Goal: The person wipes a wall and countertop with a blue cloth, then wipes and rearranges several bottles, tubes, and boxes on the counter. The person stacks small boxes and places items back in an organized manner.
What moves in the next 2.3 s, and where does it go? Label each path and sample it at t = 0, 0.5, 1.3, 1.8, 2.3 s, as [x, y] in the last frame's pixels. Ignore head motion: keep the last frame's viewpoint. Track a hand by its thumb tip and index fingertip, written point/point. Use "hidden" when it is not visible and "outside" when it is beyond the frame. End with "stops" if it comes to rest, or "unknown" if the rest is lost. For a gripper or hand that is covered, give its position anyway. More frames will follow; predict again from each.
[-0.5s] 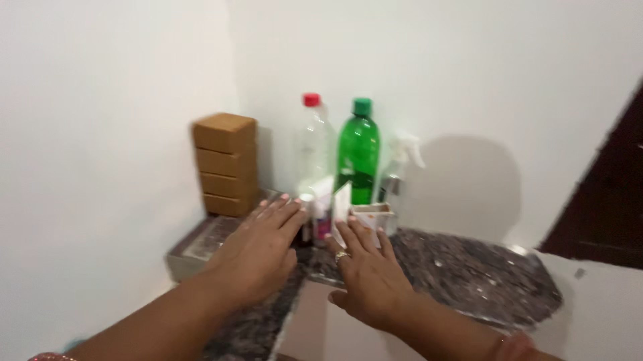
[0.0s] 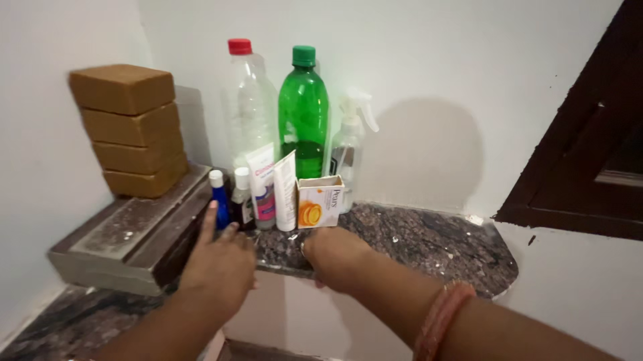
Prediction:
left hand: [256, 285]/[244, 241] [256, 286]/[241, 258] stops
right hand: [321, 285]/[322, 266] [331, 289]/[316, 251] [329, 288]/[315, 256] [332, 288]/[318, 260] [332, 287]/[319, 262]

